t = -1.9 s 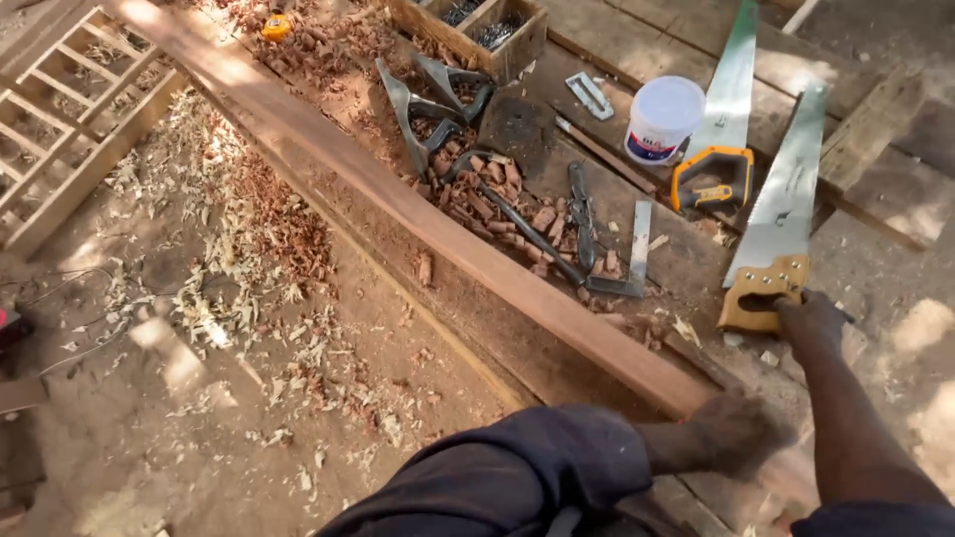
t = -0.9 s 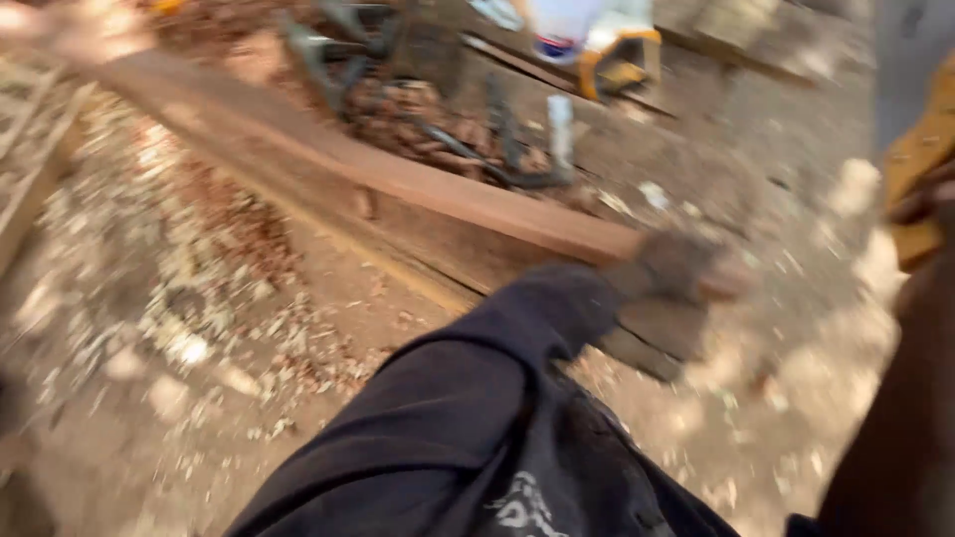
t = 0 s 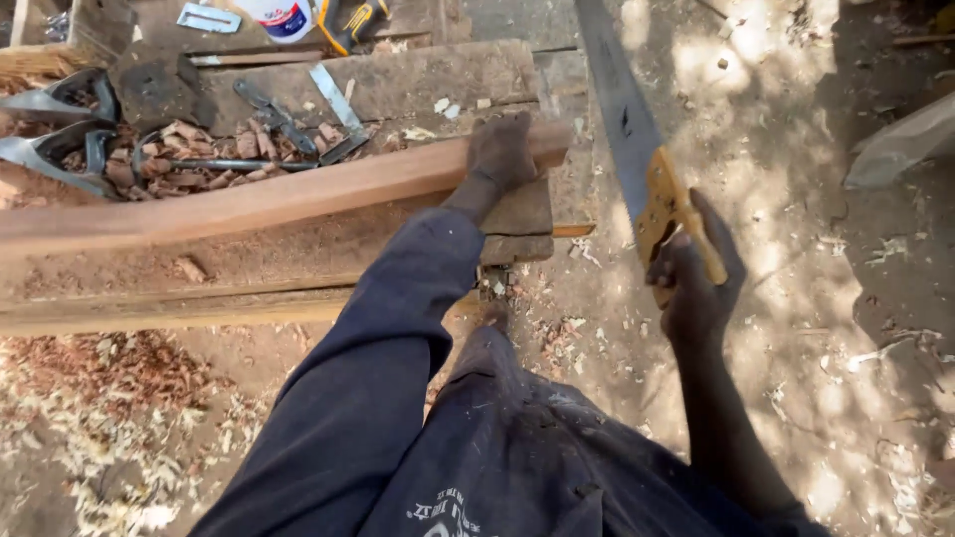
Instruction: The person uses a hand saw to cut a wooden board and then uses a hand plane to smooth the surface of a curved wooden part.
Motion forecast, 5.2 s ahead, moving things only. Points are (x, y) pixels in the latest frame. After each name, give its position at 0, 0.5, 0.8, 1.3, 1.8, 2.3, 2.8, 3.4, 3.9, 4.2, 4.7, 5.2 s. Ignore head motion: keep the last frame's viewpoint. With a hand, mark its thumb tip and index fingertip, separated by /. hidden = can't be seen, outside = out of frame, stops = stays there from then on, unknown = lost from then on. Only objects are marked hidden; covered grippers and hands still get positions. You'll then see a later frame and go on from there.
hand saw with wooden handle: (639, 157) (610, 176) (605, 174) (601, 182) (616, 247) (620, 251) (596, 204) (557, 101) (562, 102) (570, 115) (616, 259) (604, 239)
long curved reddish wooden board: (231, 209) (248, 207) (256, 203) (267, 203) (275, 201) (285, 201) (291, 202) (290, 192) (283, 200) (278, 206) (288, 200) (287, 201)
left hand: (525, 155)/(527, 131) (526, 151)/(523, 127) (539, 161)/(549, 111) (537, 164)/(550, 117) (536, 160)/(551, 115) (527, 154)/(549, 123) (525, 154)/(553, 119) (533, 152)/(540, 107) (535, 167)/(534, 134) (539, 149)/(534, 136) (533, 158)/(530, 109) (529, 158)/(529, 114)
right hand: (684, 238)/(696, 200) (649, 276)/(663, 237) (649, 271)/(657, 230) (644, 271)/(649, 234) (671, 369)/(681, 325) (669, 371)/(680, 325) (638, 297)/(652, 260) (590, 169)/(600, 129) (582, 191)/(602, 137) (602, 173)/(608, 141) (657, 389)/(663, 331) (648, 370)/(663, 312)

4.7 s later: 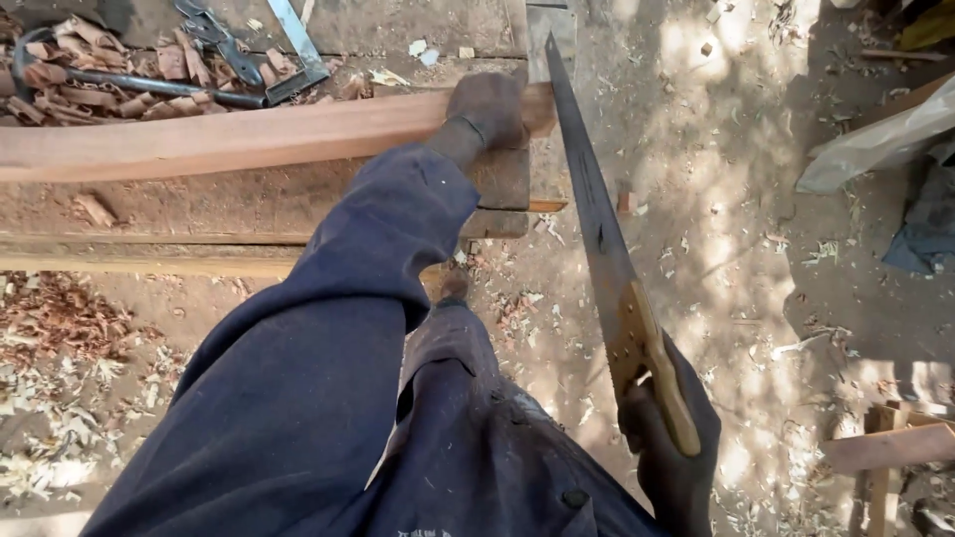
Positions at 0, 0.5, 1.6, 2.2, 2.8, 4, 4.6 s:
hand saw with wooden handle: (606, 251) (595, 228) (582, 171) (583, 199) (585, 212) (597, 257) (601, 268)
right hand: (635, 394)/(646, 332) (627, 373)/(646, 311) (602, 288)/(611, 253) (599, 316)/(620, 275) (604, 346)/(629, 305) (619, 397)/(644, 348) (624, 407)/(641, 353)

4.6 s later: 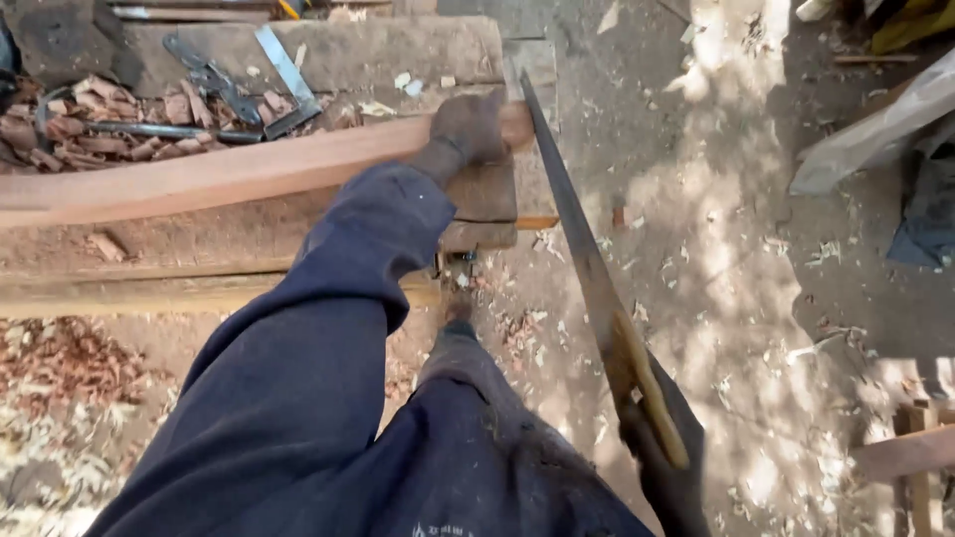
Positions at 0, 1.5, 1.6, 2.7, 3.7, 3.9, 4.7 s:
hand saw with wooden handle: (594, 272) (552, 101) (565, 148) (535, 114) (568, 201) (543, 144) (596, 291)
long curved reddish wooden board: (221, 175) (228, 180) (224, 179) (221, 204) (225, 190) (229, 197) (222, 174)
left hand: (510, 148)/(505, 91) (511, 103)/(543, 115) (509, 136)/(506, 116) (501, 131)/(498, 124) (516, 154)/(502, 126) (508, 149)/(501, 114) (505, 144)/(498, 109)
right hand: (629, 408)/(642, 354) (580, 180)/(577, 145) (592, 257)/(594, 221) (566, 198)/(563, 155) (602, 310)/(619, 268) (578, 235)/(584, 195) (625, 409)/(642, 361)

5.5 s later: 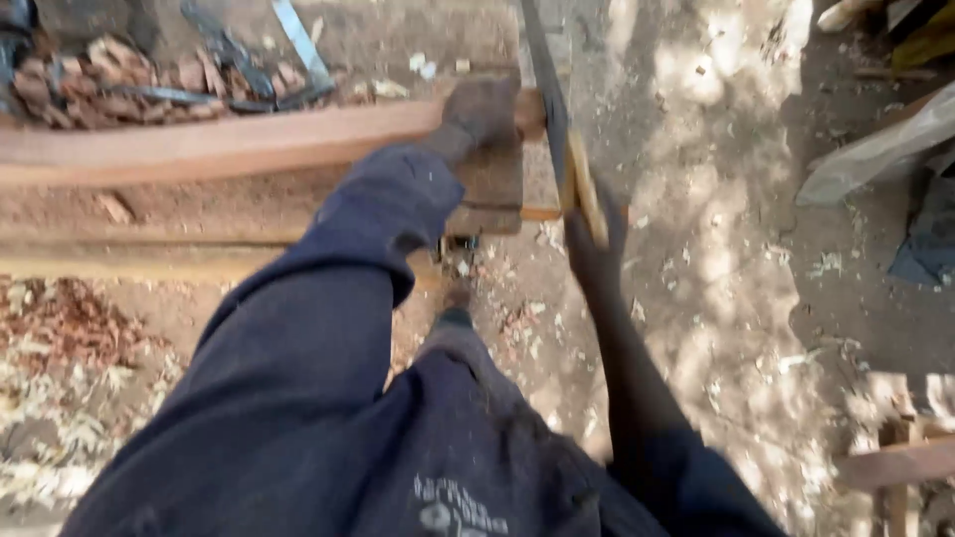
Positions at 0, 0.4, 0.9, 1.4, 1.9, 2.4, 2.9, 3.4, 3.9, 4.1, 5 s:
hand saw with wooden handle: (555, 116) (553, 132) (551, 115) (564, 218) (546, 72) (552, 84) (552, 137) (546, 90) (546, 89) (571, 196) (558, 152)
long curved reddish wooden board: (230, 146) (216, 152) (219, 132) (235, 129) (224, 120) (226, 125) (245, 128) (239, 136) (252, 131) (257, 122) (245, 138)
left hand: (517, 141)/(513, 111) (516, 167)/(520, 124) (517, 142)/(517, 99) (521, 138)/(511, 106) (517, 148)/(517, 107) (497, 141)/(508, 100) (507, 141)/(503, 103) (508, 153)/(505, 114) (500, 134)/(488, 129) (523, 135)/(522, 102) (512, 150)/(496, 109)
right hand: (577, 231)/(585, 195) (556, 245)/(576, 203) (552, 224)/(573, 181) (575, 340)/(595, 299) (551, 187)/(572, 144) (556, 197)/(577, 159) (570, 246)/(594, 204) (559, 133)/(556, 127) (567, 158)/(580, 140) (580, 314)/(606, 278) (576, 255)/(590, 233)

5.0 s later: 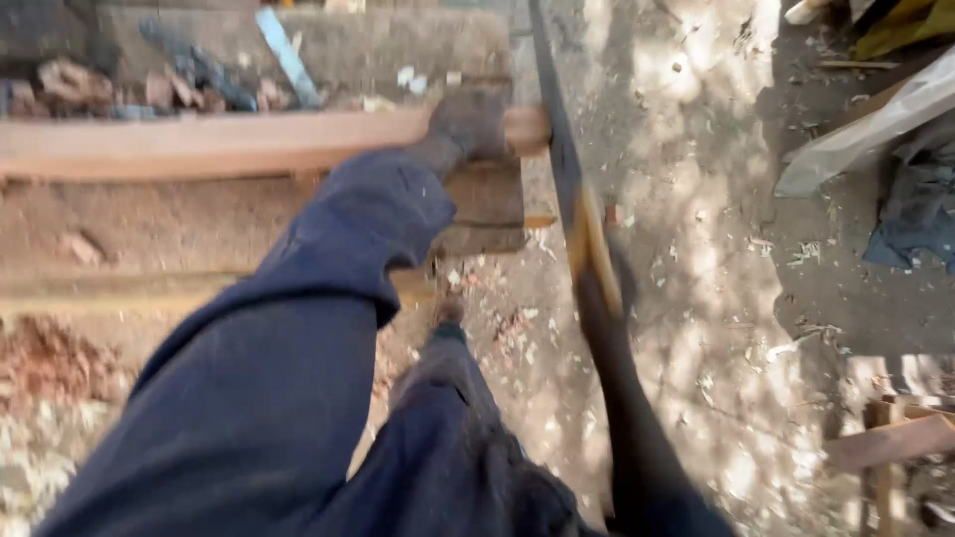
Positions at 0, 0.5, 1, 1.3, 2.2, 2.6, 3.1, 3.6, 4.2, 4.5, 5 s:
hand saw with wooden handle: (566, 161) (587, 262) (574, 291) (554, 101) (576, 292) (563, 104) (562, 57) (560, 151) (559, 153) (566, 171) (561, 87)
long curved reddish wooden board: (227, 145) (232, 103) (227, 126) (221, 117) (224, 143) (243, 132) (232, 104) (221, 114) (216, 132) (227, 105) (229, 112)
left hand: (512, 153)/(495, 109) (514, 123)/(501, 94) (512, 132)/(503, 82) (505, 137)/(493, 80) (510, 132)/(527, 104) (510, 129)/(520, 95) (508, 126)/(498, 88) (513, 122)/(496, 82) (510, 123)/(497, 87) (510, 123)/(497, 81) (510, 123)/(489, 92)
right hand: (586, 269)/(598, 243) (598, 382)/(613, 354) (593, 413)/(617, 373) (560, 202)/(578, 159) (587, 402)/(612, 363) (567, 197)/(589, 156) (560, 174)/(581, 139) (570, 267)/(598, 238) (574, 273)/(598, 237) (574, 295)/(598, 256) (564, 200)/(581, 158)

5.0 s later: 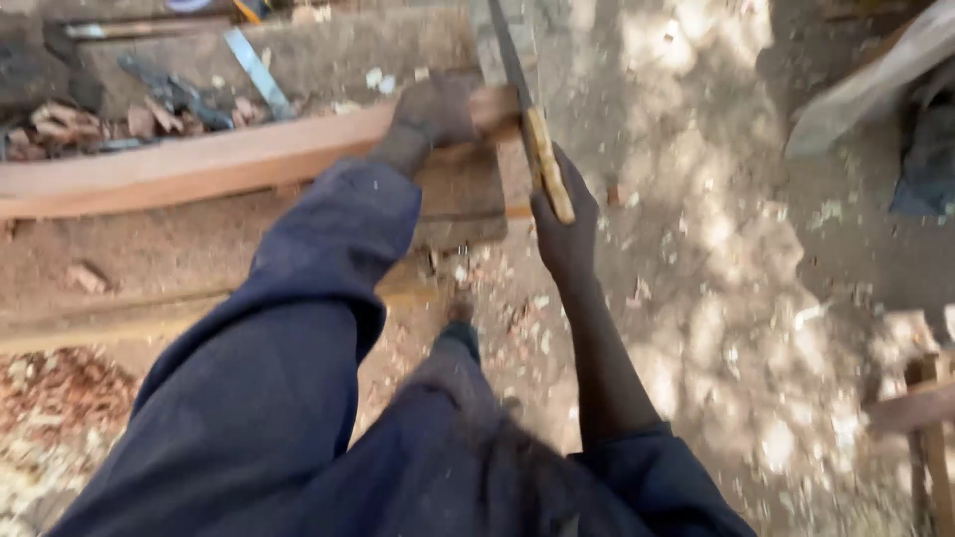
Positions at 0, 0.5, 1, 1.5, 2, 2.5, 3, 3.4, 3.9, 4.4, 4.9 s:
hand saw with wooden handle: (521, 92) (517, 86) (529, 160) (561, 273) (554, 280) (536, 171) (516, 113) (529, 204) (536, 262) (530, 301) (538, 229)
long curved reddish wooden board: (212, 161) (219, 167) (221, 174) (228, 158) (230, 161) (240, 145) (236, 175) (233, 183) (243, 147) (215, 180) hidden
left hand: (484, 132)/(461, 104) (476, 133)/(463, 100) (485, 140)/(461, 104) (482, 137)/(462, 99) (478, 132)/(469, 80) (471, 133)/(443, 113) (473, 137)/(455, 106) (471, 138)/(454, 99) (467, 140)/(454, 86) (461, 143)/(454, 92) unknown
right hand: (540, 203)/(552, 159) (530, 177)/(547, 138) (559, 265)/(579, 230) (582, 388)/(603, 346) (578, 402)/(600, 358) (551, 289)/(568, 249) (523, 193)/(539, 150) (547, 305)/(563, 266) (557, 406)/(575, 365) (557, 427)/(574, 385) (548, 336)/(568, 298)

